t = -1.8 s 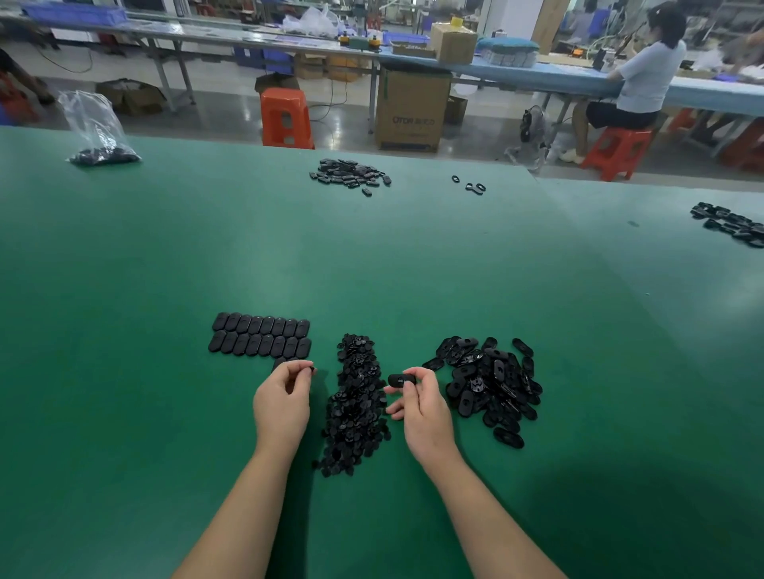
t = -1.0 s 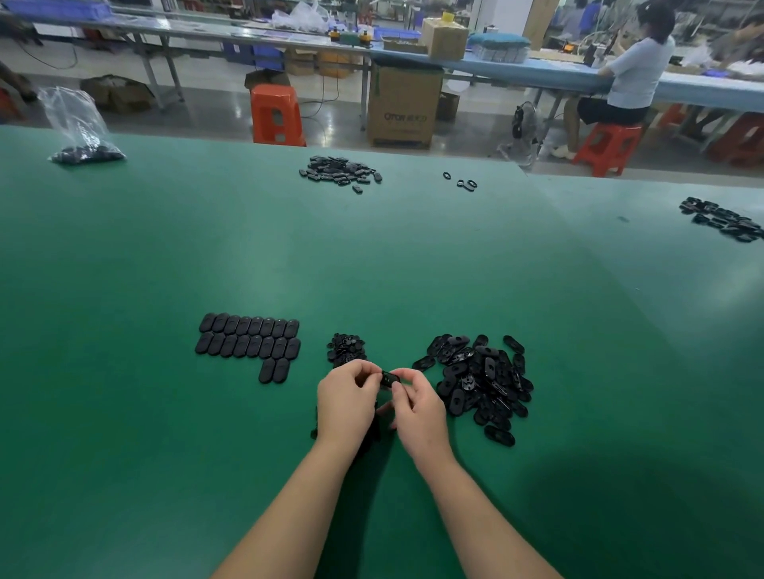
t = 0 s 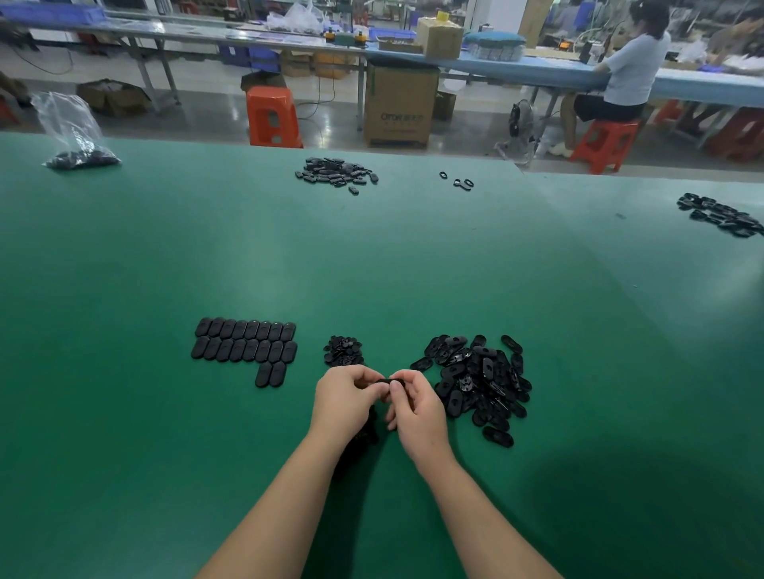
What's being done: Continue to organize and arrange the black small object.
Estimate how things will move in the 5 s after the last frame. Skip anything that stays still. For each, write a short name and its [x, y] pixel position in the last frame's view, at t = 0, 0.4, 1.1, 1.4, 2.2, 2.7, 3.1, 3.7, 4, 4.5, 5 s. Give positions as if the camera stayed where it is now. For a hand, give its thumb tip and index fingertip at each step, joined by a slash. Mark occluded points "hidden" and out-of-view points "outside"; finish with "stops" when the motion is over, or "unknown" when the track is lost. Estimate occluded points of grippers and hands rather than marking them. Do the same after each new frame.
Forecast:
black oval plastic shell: [390, 382] [392, 381] [393, 382] [395, 383] [239, 389] [241, 385] [246, 376] stops
black oval plastic shell: [421, 364] [421, 364] [421, 364] [421, 364] [421, 364] [421, 364] [421, 364] [421, 364] [421, 364] [421, 364] [408, 378]
left hand: [388, 388]/[387, 387] [385, 386]/[387, 385] [384, 383]/[388, 384] [380, 386]/[386, 380] [239, 394]/[228, 394] [235, 405]/[233, 395] [238, 393]/[238, 384] [246, 385]/[243, 377] [270, 382]/[269, 370] [317, 397]/[317, 389] [310, 390]/[314, 388]
right hand: [395, 385]/[390, 386] [396, 384]/[390, 385] [393, 385]/[389, 384] [394, 384]/[391, 386] [396, 383]/[389, 383] [394, 384]/[386, 386] [393, 383]/[385, 387] [393, 383]/[384, 385] [393, 383]/[385, 386] [392, 387]/[383, 389] [393, 378]/[393, 366]

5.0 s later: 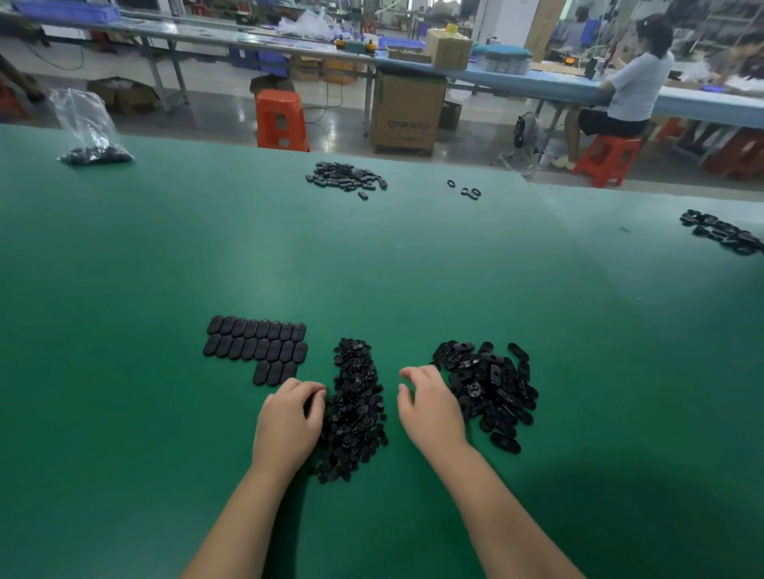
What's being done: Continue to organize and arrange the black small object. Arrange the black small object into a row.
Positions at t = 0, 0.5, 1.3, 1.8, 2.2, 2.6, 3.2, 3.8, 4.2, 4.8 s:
black oval plastic shell: [417, 382] [404, 395] [406, 393] [405, 384] [409, 383] [407, 385] [404, 389] [398, 387] stops
small black plastic button: hidden hidden hidden hidden hidden [308, 385] [306, 380] [345, 383] hidden hidden
left hand: [321, 391]/[324, 389] [311, 394]/[324, 383] [324, 399]/[325, 398] [322, 398]/[322, 401] [314, 390]/[316, 396] [305, 390]/[308, 386] [300, 385]/[308, 378] [341, 388]/[348, 387] [385, 389]/[391, 389] [392, 386]/[390, 373]
right hand: [403, 381]/[402, 369] [418, 396]/[398, 375] [403, 389]/[410, 390] [411, 387]/[397, 379] [412, 390]/[406, 382] [410, 389]/[409, 375] [402, 391]/[401, 390] stops

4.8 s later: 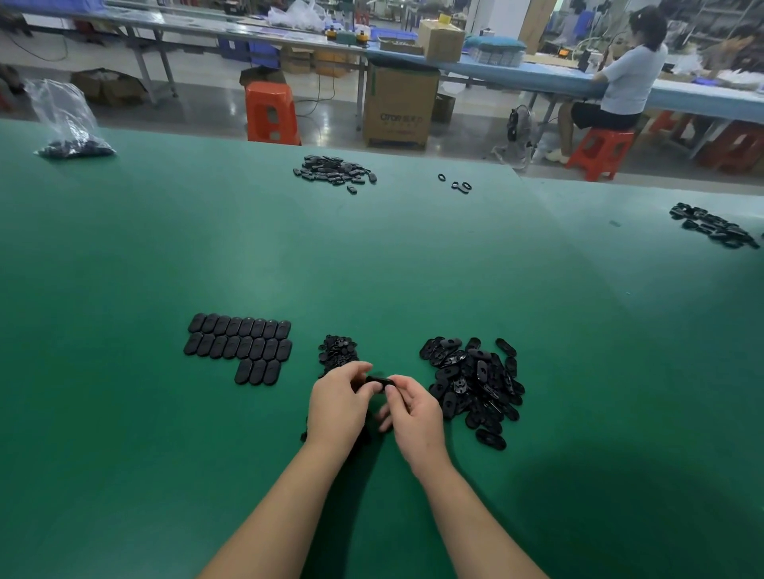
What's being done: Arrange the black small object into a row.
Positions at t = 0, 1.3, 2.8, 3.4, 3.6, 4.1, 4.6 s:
black oval plastic shell: [381, 382] [383, 383] [227, 368] [222, 377] [227, 373] stops
left hand: [376, 384]/[374, 371] [374, 386]/[380, 385] [225, 378]/[219, 367] [216, 397]/[217, 376] [224, 391]/[220, 369] [226, 387]/[219, 364] [312, 388]/[319, 370]

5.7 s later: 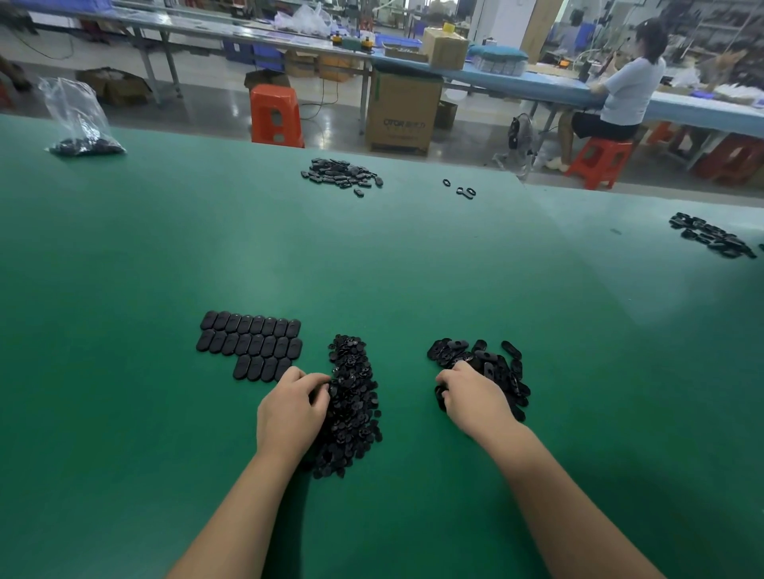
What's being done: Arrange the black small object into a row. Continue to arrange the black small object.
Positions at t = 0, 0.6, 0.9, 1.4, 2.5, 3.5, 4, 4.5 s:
black oval plastic shell: [441, 394] [426, 388] [418, 382] [417, 381] [406, 376] [391, 379] stops
small black plastic button: hidden hidden hidden [327, 385] [317, 373] [351, 376] hidden hidden
left hand: [323, 385]/[328, 379] [323, 386]/[323, 387] [325, 386]/[322, 389] [320, 382]/[321, 385] [311, 379]/[318, 370] [346, 379]/[352, 380] [380, 379]/[385, 379] [386, 388]/[384, 385]
right hand: [450, 385]/[441, 379] [432, 388]/[418, 375] [420, 382]/[410, 371] [416, 380]/[418, 358] [406, 384]/[399, 375] [393, 389]/[387, 378] stops

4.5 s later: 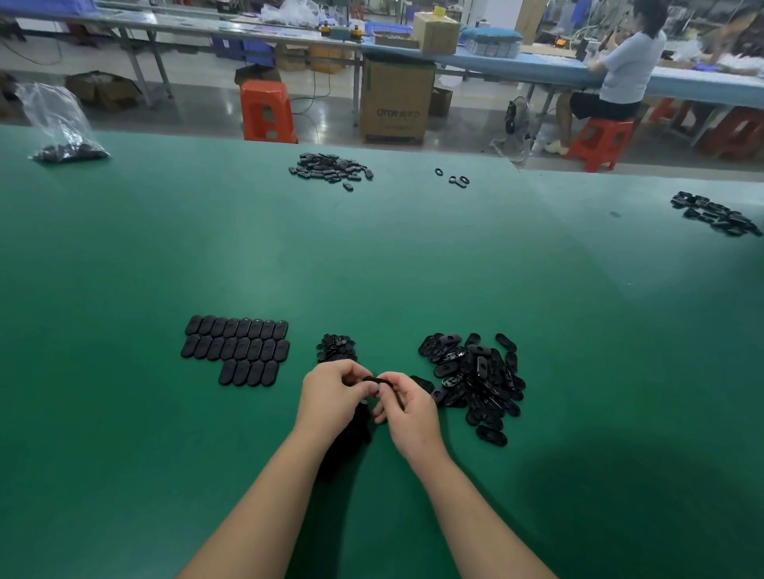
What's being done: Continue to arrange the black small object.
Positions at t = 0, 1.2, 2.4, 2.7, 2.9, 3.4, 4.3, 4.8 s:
black oval plastic shell: [377, 382] [384, 382] [207, 380] [212, 373] stops
left hand: [374, 388]/[371, 385] [370, 380]/[377, 375] [197, 399]/[200, 389] [200, 390]/[206, 379] [201, 387]/[207, 377] [204, 382]/[209, 373] [307, 392]/[313, 386] [300, 388]/[302, 389]
right hand: [383, 388]/[375, 384] [384, 384]/[379, 385] [382, 384]/[373, 385] [382, 385]/[371, 388] [382, 385]/[371, 388] [381, 385]/[370, 387] [374, 393]/[365, 393] [390, 385]/[386, 372]

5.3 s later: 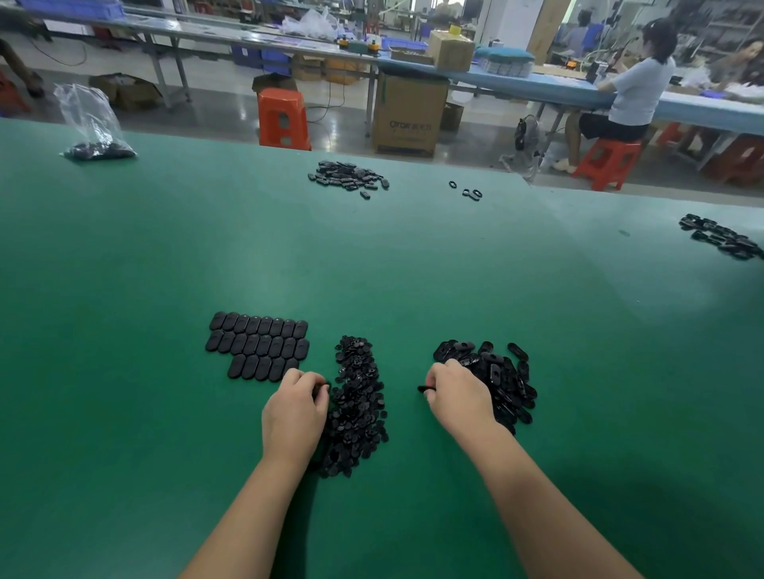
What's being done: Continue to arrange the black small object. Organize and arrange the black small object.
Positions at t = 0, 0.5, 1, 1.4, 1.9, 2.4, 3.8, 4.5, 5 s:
black oval plastic shell: [426, 388] [419, 373] [404, 374] [400, 378] [401, 381] [397, 381] stops
left hand: [321, 386]/[321, 387] [328, 389]/[329, 390] [332, 392]/[333, 390] [328, 388]/[326, 375] [333, 389]/[330, 378] [321, 385]/[325, 372] [380, 384]/[386, 381] [388, 388]/[387, 383] [392, 389]/[390, 385]
right hand: [427, 383]/[430, 377] [413, 374]/[418, 375] [406, 382]/[403, 371] [405, 388]/[399, 370] [402, 387]/[397, 382] [404, 392]/[398, 381] [394, 390]/[391, 383] stops

